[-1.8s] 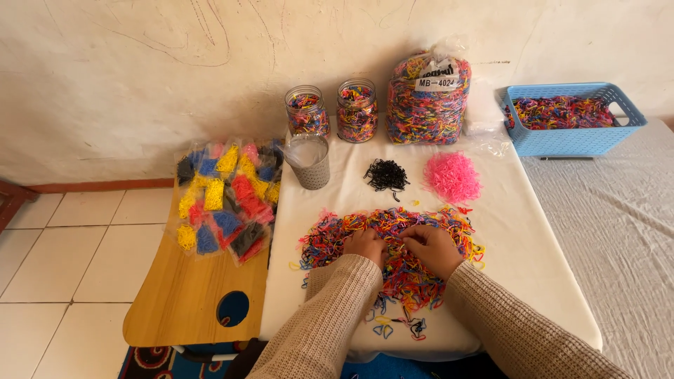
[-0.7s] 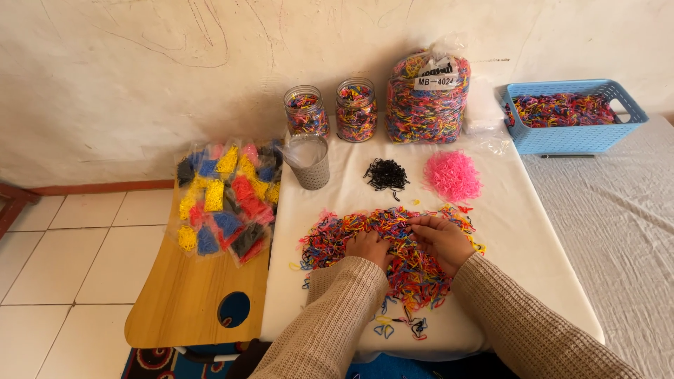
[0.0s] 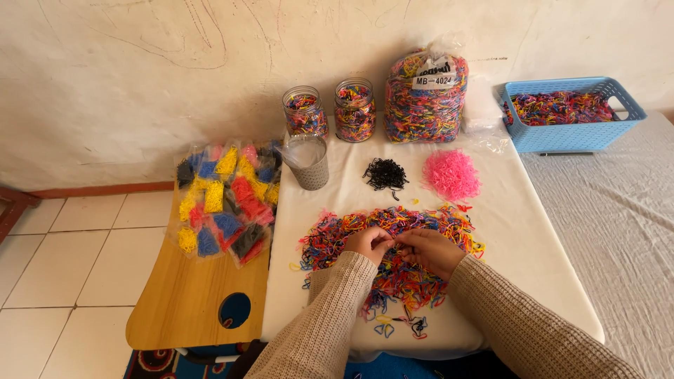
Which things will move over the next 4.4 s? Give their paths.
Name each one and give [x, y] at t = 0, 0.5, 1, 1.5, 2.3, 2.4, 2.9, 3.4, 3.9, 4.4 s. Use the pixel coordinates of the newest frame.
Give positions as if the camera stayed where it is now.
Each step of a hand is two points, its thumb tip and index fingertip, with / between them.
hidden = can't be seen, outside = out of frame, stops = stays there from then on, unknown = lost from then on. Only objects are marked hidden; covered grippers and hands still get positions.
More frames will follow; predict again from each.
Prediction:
small bunch of black rubber bands: hidden hidden hidden hidden [394, 238] [394, 239] [400, 240] [401, 242] [410, 250] [404, 171]
left hand: [391, 244]/[390, 243] [394, 244]/[394, 240] [393, 248]/[391, 245] [398, 242]/[396, 240] [393, 239]/[391, 238] [394, 240]/[392, 240] [397, 239]/[401, 256] [402, 240]/[400, 240] [401, 243]/[404, 245] [391, 249]/[386, 252]
right hand: [402, 237]/[395, 241] [399, 241]/[395, 244] [412, 235]/[410, 237] [410, 231]/[406, 245] [406, 231]/[405, 236] [408, 227]/[398, 235] [406, 235]/[403, 246] [406, 236]/[405, 247] [410, 232]/[404, 240] [405, 152]/[405, 162]

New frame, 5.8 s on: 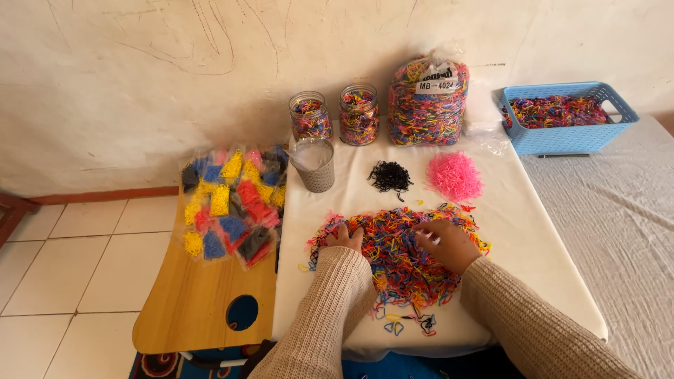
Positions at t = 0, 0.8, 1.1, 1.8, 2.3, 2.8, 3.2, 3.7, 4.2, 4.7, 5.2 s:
pile of multicolored rubber bands: [398, 256] [401, 258] [402, 255] [402, 264] stops
left hand: [368, 257]/[358, 231] [384, 261]/[381, 238] [359, 245]/[340, 223] [383, 260]/[388, 235] [364, 252]/[371, 245] [379, 257]/[392, 237] [373, 260]/[372, 264] [423, 267]/[421, 253] [408, 253]/[408, 249] [414, 246]/[413, 242] [408, 251]/[406, 250]
right hand: [420, 237]/[413, 228] [454, 223]/[447, 215] [469, 211]/[467, 206] [391, 229]/[398, 218] [445, 248]/[437, 230] [450, 247]/[441, 231] [446, 260]/[443, 255] [431, 256]/[429, 250] [430, 246]/[427, 241] [436, 244]/[424, 243] [427, 236]/[426, 240]

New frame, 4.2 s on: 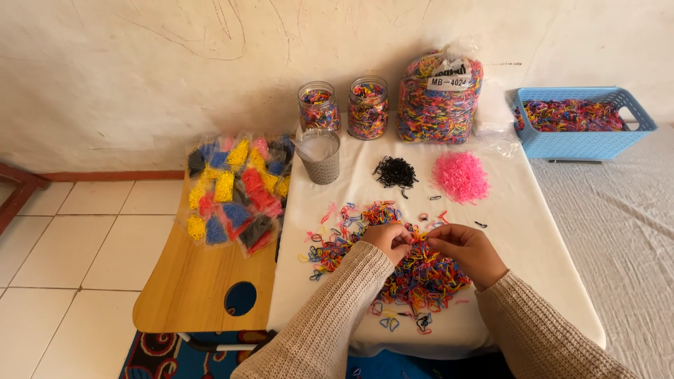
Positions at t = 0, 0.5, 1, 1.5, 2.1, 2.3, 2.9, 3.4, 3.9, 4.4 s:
small bunch of black rubber bands: hidden hidden hidden [407, 245] [407, 242] [407, 241] [399, 235] [396, 247] [393, 236] [393, 235]
left hand: [409, 248]/[409, 244] [415, 241]/[414, 238] [408, 246]/[407, 245] [417, 249]/[419, 231] [423, 238]/[426, 229] [410, 232]/[410, 228] [399, 228]/[406, 226] [394, 234]/[398, 235] [392, 230]/[397, 229] [395, 227]/[398, 229]
right hand: [431, 243]/[429, 237] [437, 241]/[425, 239] [429, 233]/[427, 236] [418, 242]/[415, 245] [428, 235]/[425, 235] [451, 226]/[446, 219] [442, 216]/[442, 211] [442, 201]/[437, 195] [429, 205]/[430, 201] [422, 219]/[425, 217]

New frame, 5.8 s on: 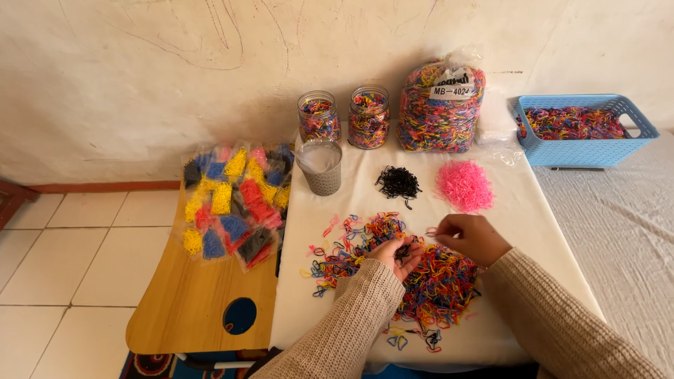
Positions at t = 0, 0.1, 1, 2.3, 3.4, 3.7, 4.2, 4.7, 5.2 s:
small bunch of black rubber bands: [402, 251] [407, 253] [403, 256] [413, 271] [408, 265] [410, 266] [408, 261] [432, 261] [412, 182]
left hand: [404, 238]/[410, 239] [408, 239]/[412, 239] [407, 241]/[410, 240] [431, 260]/[428, 257] [415, 251]/[424, 251] [411, 239]/[428, 255] [404, 236]/[420, 245] [443, 256]/[438, 226] [428, 282]/[421, 273]
right hand: [438, 239]/[439, 236] [421, 253]/[423, 249] [441, 255]/[439, 250] [443, 251]/[443, 244] [443, 245]/[440, 242] [440, 249]/[437, 244] [439, 248]/[432, 233] [440, 241]/[424, 243] [413, 148]/[421, 156]

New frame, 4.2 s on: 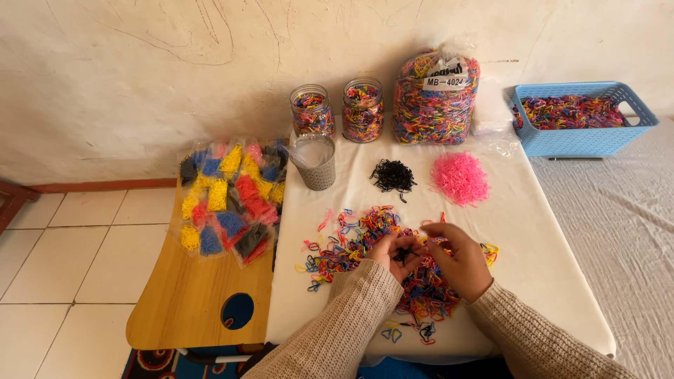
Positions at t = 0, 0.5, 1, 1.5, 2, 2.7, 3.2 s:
small bunch of black rubber bands: [400, 255] [423, 255] [403, 176] hidden hidden hidden hidden
left hand: [397, 230]/[413, 239] [432, 250]/[428, 219] [419, 276]/[413, 267] [418, 288]/[408, 275] [413, 292]/[405, 280] [414, 298]/[403, 279] [412, 299]/[405, 277]
right hand: [429, 242]/[422, 226] [431, 235]/[415, 237] [403, 141]/[413, 148] [424, 201]/[412, 202] [442, 196]/[427, 178] [452, 215]/[441, 214] [430, 206]/[436, 204]

